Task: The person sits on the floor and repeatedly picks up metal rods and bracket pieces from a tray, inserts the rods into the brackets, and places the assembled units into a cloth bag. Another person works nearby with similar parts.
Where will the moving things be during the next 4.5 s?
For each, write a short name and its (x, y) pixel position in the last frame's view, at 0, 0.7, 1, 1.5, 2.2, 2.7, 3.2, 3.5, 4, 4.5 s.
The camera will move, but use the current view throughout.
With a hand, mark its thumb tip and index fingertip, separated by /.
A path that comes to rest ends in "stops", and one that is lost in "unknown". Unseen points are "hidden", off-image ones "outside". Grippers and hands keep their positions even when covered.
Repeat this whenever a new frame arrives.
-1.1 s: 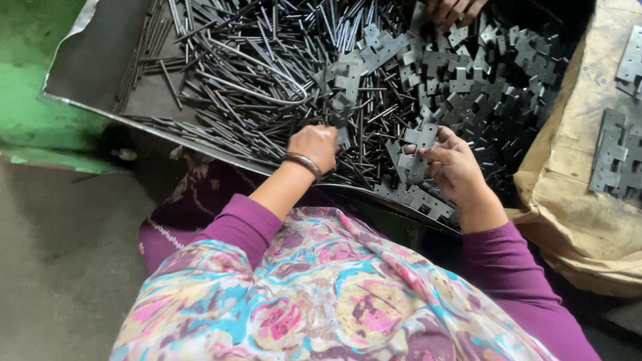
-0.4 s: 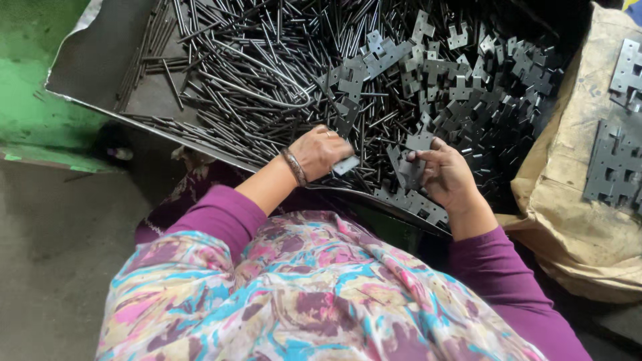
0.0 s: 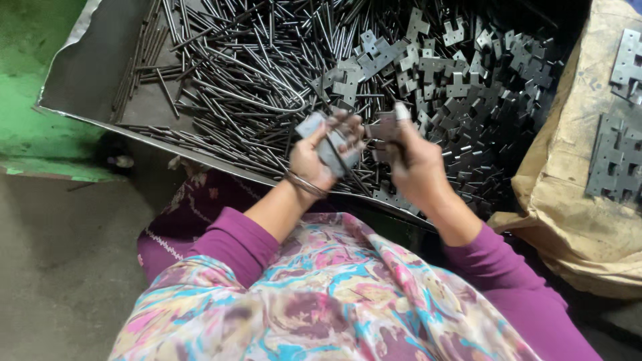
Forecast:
notched steel hinge leaf: (327, 142) (615, 149) (613, 157) (613, 157) (613, 157) (613, 157) hidden hidden hidden hidden
notched steel hinge leaf: (384, 135) (641, 148) (632, 162) (632, 162) (632, 162) (632, 162) hidden hidden hidden hidden
notched steel hinge leaf: (346, 82) (346, 82) (370, 129) (308, 84) (353, 154) (338, 129) (512, 112) outside (638, 99) outside
notched steel hinge leaf: hidden hidden hidden (442, 123) (431, 129) (412, 112) (641, 107) outside outside outside
notched steel hinge leaf: hidden hidden hidden (347, 85) (347, 85) (347, 85) (347, 85) (354, 78) (319, 88) (325, 141)
left hand: (322, 121)/(339, 115) (339, 144)/(341, 130) (347, 105)/(344, 100) (325, 105)/(326, 82) (340, 145)/(344, 147) (343, 114)/(355, 109) (361, 124)/(376, 70) (356, 118)/(364, 88) (319, 97)/(318, 81) (327, 136)/(336, 132)
right hand: (388, 153)/(394, 111) (614, 162)/outside (499, 123)/(512, 105) (434, 136)/(444, 111) (438, 140)/(440, 133) (394, 147)/(399, 127) (499, 148)/(503, 126) (594, 156)/(621, 130) (556, 153)/(578, 121) (613, 141)/(634, 117)

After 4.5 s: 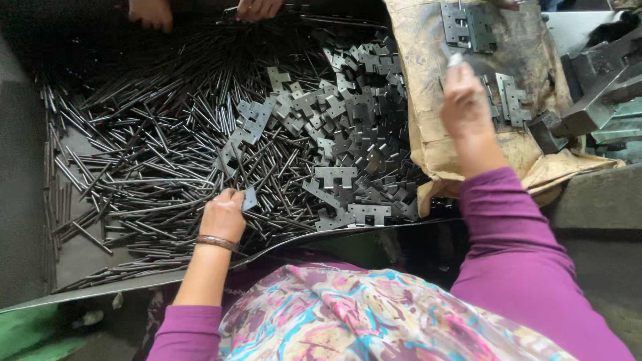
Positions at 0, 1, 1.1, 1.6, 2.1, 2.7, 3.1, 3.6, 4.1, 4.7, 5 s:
notched steel hinge leaf: (393, 92) (369, 122) (369, 122) (369, 122) hidden hidden hidden hidden hidden hidden hidden
notched steel hinge leaf: (405, 97) (401, 115) (401, 115) (401, 115) hidden hidden hidden hidden hidden hidden hidden
notched steel hinge leaf: (247, 199) (237, 203) (204, 196) (246, 181) (446, 75) hidden hidden hidden hidden (452, 78) (452, 78)
notched steel hinge leaf: hidden (280, 102) (282, 100) (243, 191) (459, 72) hidden hidden hidden hidden (468, 66) (468, 66)
thin steel rod: hidden hidden (203, 191) (250, 191) hidden hidden hidden hidden hidden hidden hidden
notched steel hinge leaf: (233, 153) (233, 153) (233, 153) (233, 153) (233, 153) (237, 134) (90, 220) (239, 242) (235, 225) (221, 229) (318, 128)
notched steel hinge leaf: hidden hidden hidden hidden hidden (323, 178) (333, 189) (320, 190) (309, 163) (233, 235) (337, 140)
left hand: (236, 200)/(242, 192) (225, 205)/(226, 201) (198, 197)/(204, 195) (215, 172)/(243, 159) (240, 153)/(221, 136) (245, 158)/(244, 152) (107, 237)/(88, 210) (221, 238)/(227, 231) (216, 230)/(219, 222) (195, 228)/(237, 209) (225, 243)/(230, 220)
right hand: (459, 87)/(460, 62) (295, 115)/(292, 100) (299, 110)/(296, 98) (273, 194)/(259, 172) (453, 96)/(450, 77) (336, 177)/(332, 153) (346, 191)/(333, 175) (329, 192)/(330, 183) (313, 169)/(308, 156) (261, 250)/(222, 224) (345, 141)/(332, 118)

